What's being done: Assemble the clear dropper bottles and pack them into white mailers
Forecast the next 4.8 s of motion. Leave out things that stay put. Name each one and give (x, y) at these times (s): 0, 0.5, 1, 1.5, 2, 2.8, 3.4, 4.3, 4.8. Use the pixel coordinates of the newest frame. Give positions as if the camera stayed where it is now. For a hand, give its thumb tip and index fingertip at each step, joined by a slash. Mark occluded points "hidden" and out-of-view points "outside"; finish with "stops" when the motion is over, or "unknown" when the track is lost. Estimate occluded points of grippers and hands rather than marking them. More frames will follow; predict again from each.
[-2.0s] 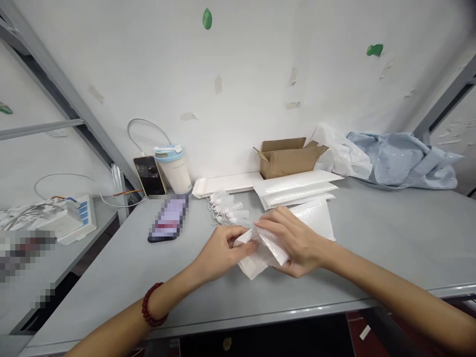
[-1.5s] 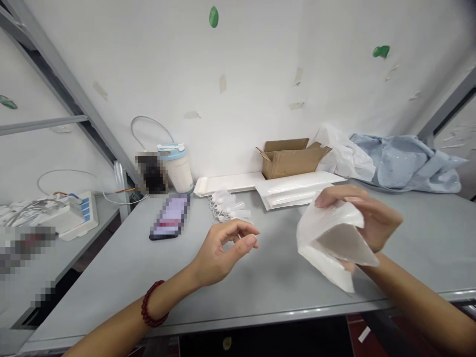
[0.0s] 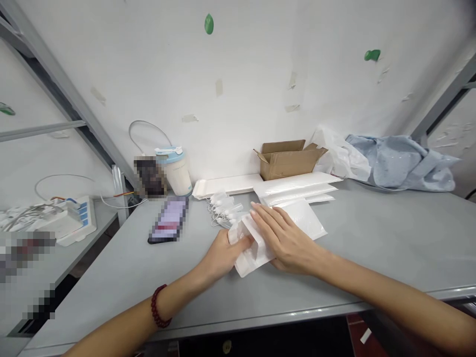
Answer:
white bubble mailer: (279, 234) (279, 235) (291, 243) (300, 239) (307, 232) (317, 240) (321, 224) (327, 224) (327, 224)
left hand: (256, 236)/(255, 240) (256, 238)/(250, 246) (258, 251)/(246, 265) (254, 235)/(253, 248) (262, 257)/(267, 235) (275, 236)/(275, 246) (270, 218)/(273, 218) (204, 192)/(203, 198) (205, 188)/(204, 193)
right hand: (272, 245)/(250, 218) (265, 242)/(249, 226) (259, 252)/(248, 239) (261, 247)/(257, 245) (267, 240)/(266, 244) (275, 230)/(274, 233) (305, 251)/(291, 227) (303, 243)/(292, 234) (303, 242)/(291, 234)

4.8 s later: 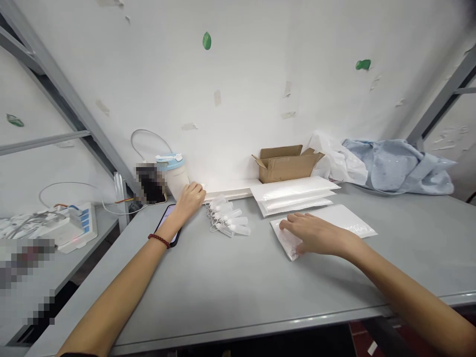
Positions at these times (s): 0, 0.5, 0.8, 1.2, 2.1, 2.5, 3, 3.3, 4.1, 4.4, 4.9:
white bubble mailer: (231, 185) (227, 182) (228, 183) (270, 208) (283, 237) (281, 238) (281, 243) (289, 230) (294, 223) stops
clear dropper bottle: hidden hidden hidden hidden hidden hidden hidden hidden (225, 229) (227, 227) (222, 208)
left hand: (204, 194)/(204, 199) (193, 188)/(193, 195) (195, 196)/(196, 200) (228, 224)/(230, 225) (240, 236)/(242, 226) (245, 239)/(244, 241) (242, 231)/(231, 247) (220, 214)/(217, 226) (224, 230)/(229, 226) (224, 227)/(227, 229) (215, 214)/(215, 219)
right hand: (301, 248)/(290, 239) (301, 247)/(289, 238) (288, 242)/(280, 229) (276, 227)/(260, 223) (263, 256)/(255, 234) (264, 258)/(253, 237) (266, 253)/(251, 244) (275, 236)/(261, 227) (281, 227)/(267, 218) (280, 229)/(266, 220) (279, 233)/(264, 223)

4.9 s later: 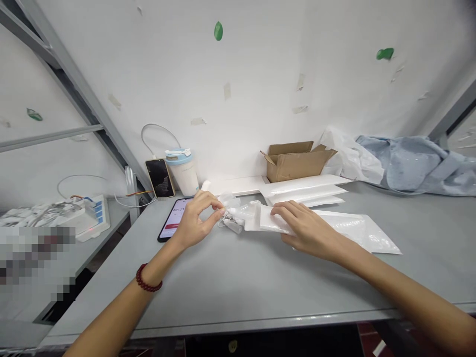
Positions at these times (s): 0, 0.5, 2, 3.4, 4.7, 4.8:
clear dropper bottle: (231, 203) (250, 228) hidden hidden hidden hidden
clear dropper bottle: hidden hidden (233, 226) (234, 226) (241, 219) (244, 223)
left hand: (224, 209)/(225, 214) (244, 227)/(251, 230) (224, 207)/(223, 212) (229, 217)/(228, 223) (235, 221)/(233, 226) (239, 223)/(235, 226)
right hand: (288, 231)/(273, 220) (282, 239)/(266, 222) (288, 228)/(272, 216) (288, 225)/(272, 211) (284, 231)/(269, 218) (283, 235)/(267, 222)

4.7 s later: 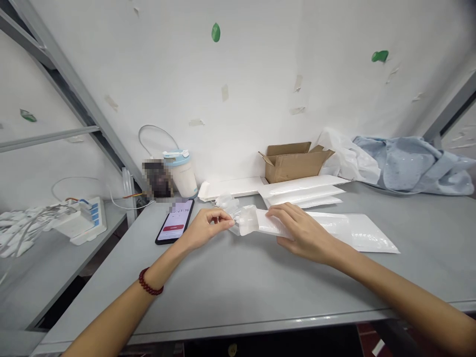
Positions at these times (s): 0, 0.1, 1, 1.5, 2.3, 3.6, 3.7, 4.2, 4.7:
white bubble mailer: (347, 233) (347, 233) (347, 233) (347, 233) (347, 233) (347, 233) (347, 233) (329, 236) (324, 235)
white bubble mailer: (296, 225) (295, 228) (287, 235) (283, 237) (303, 230) (352, 223) (351, 222) (330, 215) (331, 216)
left hand: (234, 222)/(232, 227) (237, 225)/(233, 228) (251, 234)/(242, 242) (249, 230)/(246, 243) (250, 241)/(262, 236) (298, 229)/(288, 237) (297, 231)/(288, 236) (281, 220)/(279, 231) (260, 204)/(261, 210)
right hand: (283, 232)/(268, 219) (282, 236)/(266, 223) (271, 242)/(256, 230) (267, 245)/(254, 230) (275, 242)/(261, 238) (303, 220)/(301, 216) (302, 220)/(301, 215) (299, 216)/(301, 211) (299, 213)/(302, 211)

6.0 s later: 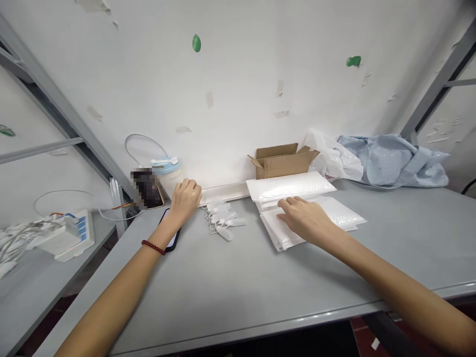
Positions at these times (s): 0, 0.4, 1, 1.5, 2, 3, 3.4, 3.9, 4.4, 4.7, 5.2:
white bubble mailer: (231, 184) (228, 185) (255, 191) (275, 214) (283, 227) (288, 228) (296, 228) (295, 229) (293, 233) (292, 236) (300, 223)
clear dropper bottle: (224, 233) (224, 233) (224, 233) (224, 233) (224, 233) (224, 233) (229, 230) (208, 211) (232, 226) (235, 233) hidden
left hand: (199, 191)/(200, 194) (188, 183)/(188, 187) (215, 219)/(219, 219) (216, 219)/(219, 215) (233, 232)/(239, 229) (222, 224)/(221, 237) (221, 238)/(232, 240) (203, 212)/(196, 208) (224, 227)/(220, 225) (231, 231)/(235, 235) (225, 231)/(226, 227)
right hand: (281, 214)/(285, 213) (281, 214)/(281, 209) (273, 214)/(260, 203) (277, 219)/(270, 227) (262, 243)/(243, 225) (265, 242)/(250, 222) (269, 239)/(257, 220) (267, 238)/(256, 220) (265, 242)/(253, 225) (264, 245)/(252, 228) (270, 227)/(261, 211)

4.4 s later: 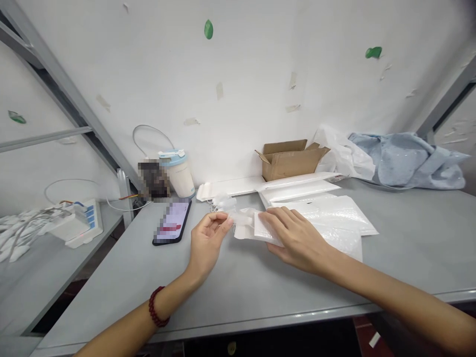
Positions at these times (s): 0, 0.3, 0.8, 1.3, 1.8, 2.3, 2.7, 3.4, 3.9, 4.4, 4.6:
white bubble mailer: (300, 230) (300, 233) (308, 220) (307, 222) (303, 228) (294, 245) (294, 247) (305, 225) (304, 227) (299, 242) (293, 252)
clear dropper bottle: hidden hidden (237, 223) (230, 215) (233, 217) (238, 229) (238, 231) hidden hidden hidden hidden
left hand: (232, 220)/(227, 218) (239, 225)/(242, 229) (231, 224)/(232, 221) (221, 214)/(222, 218) (225, 214)/(225, 220) (242, 231)/(232, 221) (243, 234)/(239, 228) (224, 222)/(225, 225) (217, 210)/(218, 214) (242, 229)/(238, 224) (249, 242)/(248, 235)
right hand: (272, 237)/(261, 220) (272, 240)/(260, 223) (278, 223)/(269, 206) (278, 225)/(270, 209) (276, 233)/(263, 216) (269, 248)/(256, 231) (271, 251)/(255, 234) (278, 230)/(266, 213) (277, 232)/(265, 215) (273, 246)/(258, 228) (272, 259)/(252, 242)

